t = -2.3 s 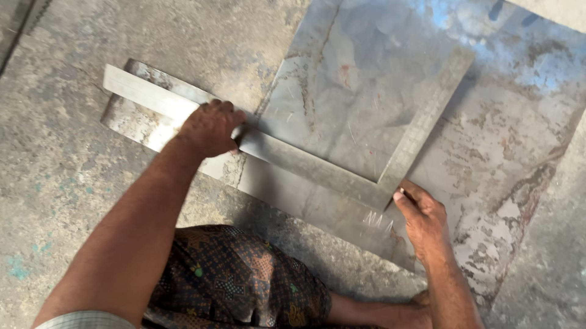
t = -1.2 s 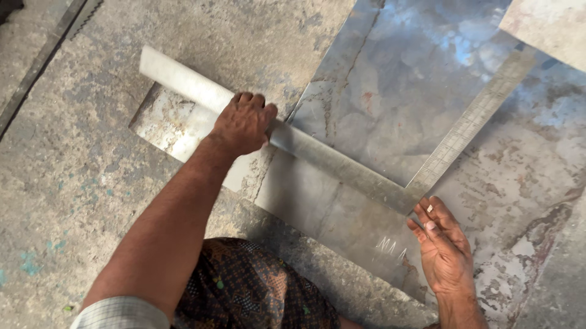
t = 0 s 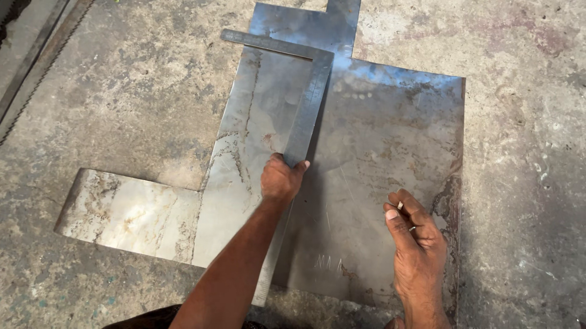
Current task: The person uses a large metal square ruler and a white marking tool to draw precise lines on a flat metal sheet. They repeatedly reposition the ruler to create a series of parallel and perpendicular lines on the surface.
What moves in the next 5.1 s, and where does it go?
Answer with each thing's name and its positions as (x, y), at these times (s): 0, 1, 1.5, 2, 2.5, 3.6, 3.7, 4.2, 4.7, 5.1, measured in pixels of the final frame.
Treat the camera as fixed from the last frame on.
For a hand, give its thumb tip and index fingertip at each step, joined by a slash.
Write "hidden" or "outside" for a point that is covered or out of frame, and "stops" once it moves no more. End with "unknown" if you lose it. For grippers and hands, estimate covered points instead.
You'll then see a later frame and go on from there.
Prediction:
large L-shaped steel square ruler: (303, 123) (295, 79) (296, 78) (295, 79) (295, 83) (295, 86) (294, 85) (296, 89) (308, 124) (299, 137)
small white marking tool: (400, 206) (391, 206) (386, 207) (385, 207) (366, 217) (342, 237) (346, 230) (339, 237) hidden hidden
left hand: (308, 163)/(285, 163) (302, 113)/(281, 115) (303, 115)/(280, 117) (303, 116)/(279, 116) (303, 116)/(279, 115) (303, 116)/(279, 114) (302, 116)/(279, 115) (305, 119)/(275, 110) (279, 182)/(261, 176) (270, 196)/(246, 189)
right hand: (392, 214)/(398, 196) (385, 213)/(389, 198) (380, 215)/(385, 200) (379, 216)/(383, 200) (364, 224)/(363, 214) (335, 238)/(339, 230) (343, 235)/(341, 222) (333, 242)/(331, 228) (302, 245)/(318, 215) (310, 228)/(334, 196)

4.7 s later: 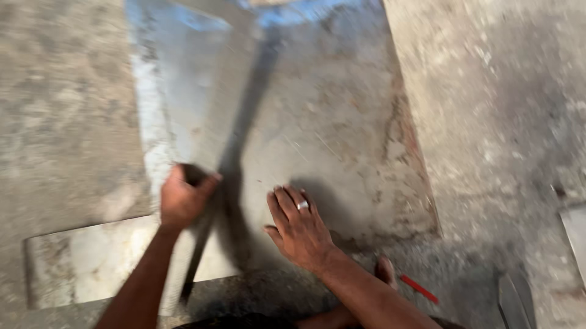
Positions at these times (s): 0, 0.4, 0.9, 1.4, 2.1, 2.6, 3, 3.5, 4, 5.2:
large L-shaped steel square ruler: (224, 105) (228, 119) (235, 115) (239, 120) (342, 228) (348, 226) (346, 223) (342, 223) (345, 222) (348, 222)
small white marking tool: hidden hidden hidden hidden hidden hidden (466, 241) (451, 261) (450, 262) (453, 249)
left hand: (218, 178)/(200, 178) (222, 192)/(195, 195) (226, 194)/(199, 190) (228, 193)/(201, 190) (293, 260)/(286, 242) (295, 253)/(293, 221) (296, 252)/(296, 216) (288, 255)/(294, 221) (294, 251)/(297, 218) (294, 249)/(300, 218)
right hand: (263, 231)/(269, 195) (271, 208)/(283, 167) (388, 177)/(410, 140) (241, 263)/(232, 214) (445, 180)/(440, 174) (442, 195)/(442, 189) (468, 244)/(469, 236) (454, 265)/(454, 259) (452, 265)/(452, 260) (455, 253)/(455, 251)

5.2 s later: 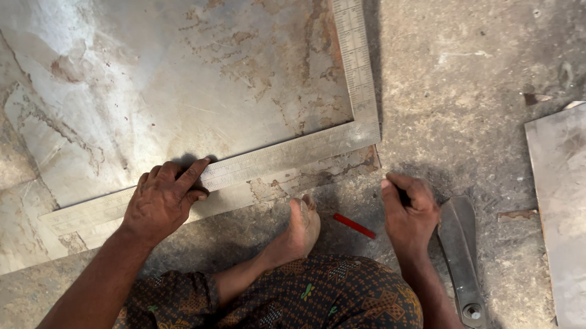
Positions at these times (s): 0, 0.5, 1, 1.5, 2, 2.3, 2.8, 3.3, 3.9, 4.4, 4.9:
small white marking tool: (385, 177) (369, 149) (368, 149) (369, 149) (369, 148) (368, 168) (369, 150) (363, 158) (360, 151) (363, 172) (363, 153)
right hand: (386, 181)/(388, 178) (371, 156)/(373, 149) (370, 155)/(372, 151) (371, 156)/(374, 152) (373, 156)/(374, 153) (380, 163)/(378, 164) (375, 156)/(375, 150) (370, 163)/(369, 158) (364, 158)/(364, 152) (374, 169)/(371, 168) (367, 157)/(368, 155)

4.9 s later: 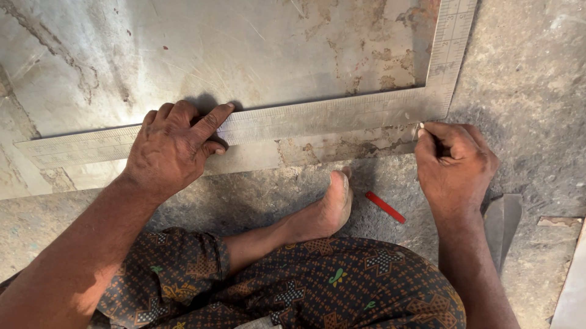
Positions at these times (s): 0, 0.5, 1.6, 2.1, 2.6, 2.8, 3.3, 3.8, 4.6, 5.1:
large L-shaped steel square ruler: (300, 119) (299, 118) (308, 116) (290, 100) (300, 105) (300, 108) (300, 110) (310, 110) (300, 106) (297, 109)
small white marking tool: (421, 126) (418, 136) (426, 147) (458, 149) (460, 148) (457, 149) (459, 148) (437, 138) (461, 148) (467, 152)
left hand: (224, 151)/(233, 107) (224, 151)/(233, 106) (225, 152)/(229, 106) (215, 144)/(221, 98) (221, 148)/(229, 100) (219, 149)/(227, 103) (220, 150)/(222, 104) (227, 149)/(227, 102) stops
right hand: (424, 132)/(427, 130) (428, 145)/(425, 138) (431, 149)/(434, 147) (457, 155)/(468, 148) (460, 153)/(463, 150) (460, 155)/(459, 155) (461, 153)/(462, 152) (436, 145)/(442, 144) (463, 155)/(466, 149) (469, 159)/(473, 154)

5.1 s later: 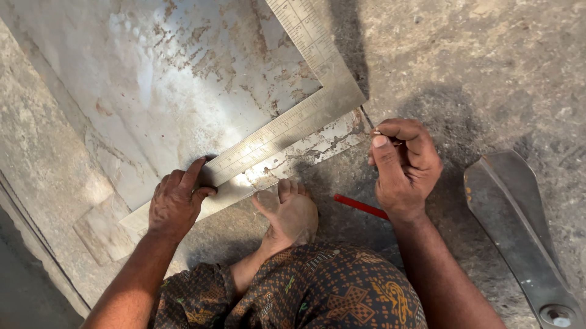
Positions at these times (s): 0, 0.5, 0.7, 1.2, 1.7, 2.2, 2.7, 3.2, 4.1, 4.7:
large L-shaped steel square ruler: (268, 142) (270, 140) (269, 144) (262, 146) (262, 145) (264, 145) (261, 146) (257, 148) stops
small white marking tool: (376, 133) (361, 130) (349, 129) (342, 119) (338, 132) (324, 128) (323, 128) (323, 130) (355, 86) (367, 75)
right hand: (383, 138)/(383, 132) (366, 137)/(368, 135) (356, 135)/(355, 130) (351, 126)/(347, 122) (347, 134)/(344, 130) (332, 133)/(330, 129) (328, 130)/(328, 130) (333, 135)/(329, 132) (360, 88)/(360, 86) (377, 79)/(374, 77)

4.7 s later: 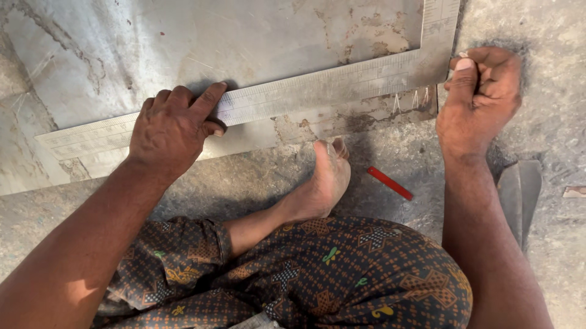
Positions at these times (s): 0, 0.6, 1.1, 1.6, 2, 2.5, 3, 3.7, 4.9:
large L-shaped steel square ruler: (302, 93) (300, 92) (298, 92) (249, 109) (255, 108) (237, 111) (220, 107) (250, 106) (229, 114)
small white marking tool: (463, 55) (460, 55) (462, 49) (402, 64) (426, 62) outside (451, 293) (193, 231) (227, 188)
left hand: (222, 132)/(222, 86) (223, 132)/(222, 86) (220, 133)/(219, 88) (186, 149)/(178, 102) (187, 145)/(185, 100) (179, 147)/(179, 100) (170, 143)/(173, 102) (183, 146)/(183, 102) (179, 145)/(180, 101)
right hand: (470, 62)/(472, 60) (465, 61)/(466, 64) (461, 60)/(467, 62) (408, 68)/(408, 64) (434, 67)/(437, 60) outside outside (204, 243)/(207, 230) (232, 191)/(232, 184)

